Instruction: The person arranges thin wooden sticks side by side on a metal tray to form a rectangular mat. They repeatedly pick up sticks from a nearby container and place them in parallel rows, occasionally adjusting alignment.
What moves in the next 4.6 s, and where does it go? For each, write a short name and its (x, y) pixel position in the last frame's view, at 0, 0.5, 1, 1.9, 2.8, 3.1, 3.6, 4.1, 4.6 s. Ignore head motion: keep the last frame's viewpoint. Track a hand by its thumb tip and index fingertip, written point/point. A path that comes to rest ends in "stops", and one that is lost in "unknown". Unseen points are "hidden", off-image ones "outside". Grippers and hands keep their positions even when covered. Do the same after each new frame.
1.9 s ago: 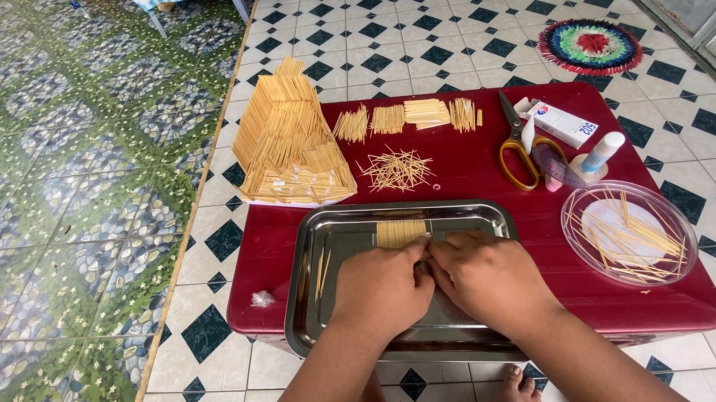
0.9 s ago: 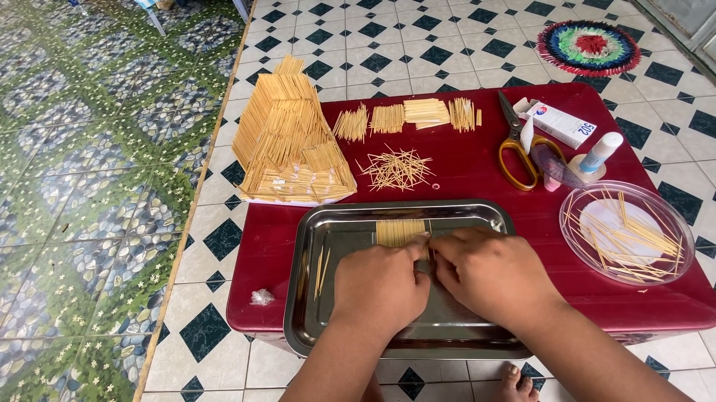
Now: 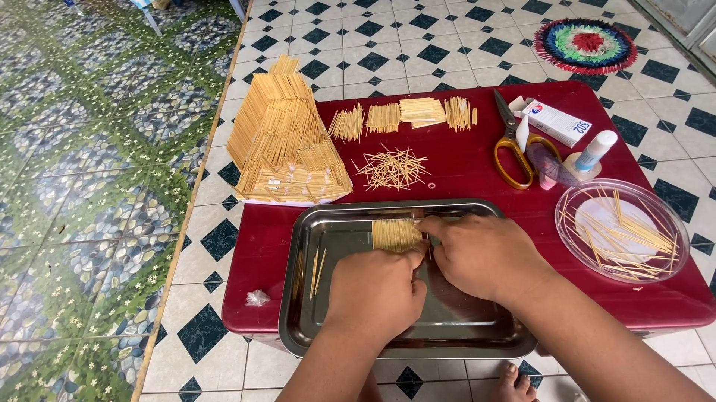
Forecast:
left hand: (404, 279)/(407, 270) (403, 282)/(413, 270) (401, 291)/(411, 285) (402, 288)/(408, 283) (405, 285)/(408, 274) (406, 286)/(406, 284) (406, 284)/(407, 278) (404, 289)/(410, 283) (403, 288)/(409, 283)

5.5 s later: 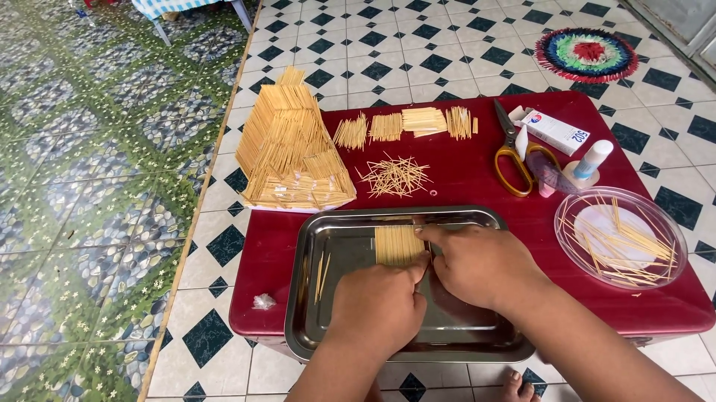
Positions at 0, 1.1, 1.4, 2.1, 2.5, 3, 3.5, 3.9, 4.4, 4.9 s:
thin wooden toothpick: (323, 277) (323, 277) (323, 277) (323, 277) (323, 277) (323, 277) (326, 262) (330, 262) (404, 268) (425, 285)
left hand: (406, 295)/(415, 273) (377, 283)/(380, 256) (377, 283)/(380, 254) (376, 280)/(381, 251) (376, 280)/(379, 249) (307, 295)/(298, 287) (313, 293)/(305, 289) (321, 300)/(309, 290) (394, 290)/(391, 293) (412, 304)/(408, 299)
right hand: (444, 257)/(429, 235) (447, 260)/(434, 231) (443, 259)/(435, 232) (443, 260)/(437, 243) (444, 261)/(437, 250) (483, 244)/(464, 228) (484, 245)/(467, 234) (485, 245)/(468, 235) (461, 263)/(433, 246) (442, 283)/(435, 285)

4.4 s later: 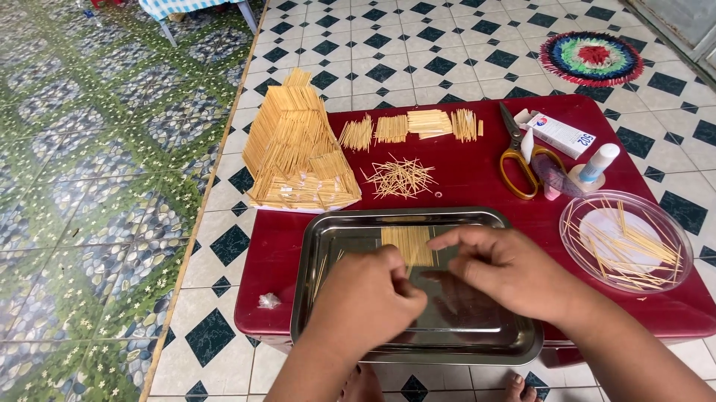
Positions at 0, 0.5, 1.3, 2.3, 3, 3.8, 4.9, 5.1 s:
thin wooden toothpick: (409, 269) (429, 286) (442, 270) (444, 253) (436, 232) (435, 234) (432, 244) (432, 243)
left hand: (398, 292)/(394, 295) (415, 305)/(411, 301) (427, 286)/(433, 284) (425, 271)/(426, 263) (400, 261)/(402, 257) (403, 265)/(406, 262) (407, 273)/(411, 256) (407, 276)/(414, 250)
right hand: (464, 265)/(436, 248) (445, 285)/(438, 287) (459, 267)/(451, 273) (464, 253)/(458, 256) (453, 240)/(454, 233) (452, 247)/(451, 239) (447, 263)/(449, 257) (447, 264)/(447, 258)

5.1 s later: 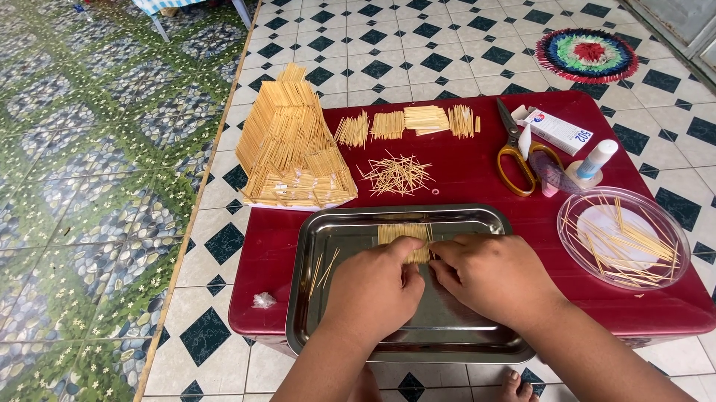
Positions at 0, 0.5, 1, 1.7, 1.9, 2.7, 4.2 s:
thin wooden toothpick: (431, 239) (430, 240) (429, 240) (429, 240) (430, 240) (432, 213) (419, 241)
left hand: (406, 272)/(413, 246) (413, 279)/(420, 239) (412, 278)/(419, 239) (413, 277)/(418, 238) (413, 277)/(420, 238) (424, 242)/(426, 230) (422, 252)/(421, 249)
right hand: (446, 261)/(447, 255) (445, 261)/(445, 258) (445, 261)/(446, 260) (445, 262)/(446, 261) (445, 261)/(446, 259) (462, 221)/(450, 219) (458, 262)/(437, 232)

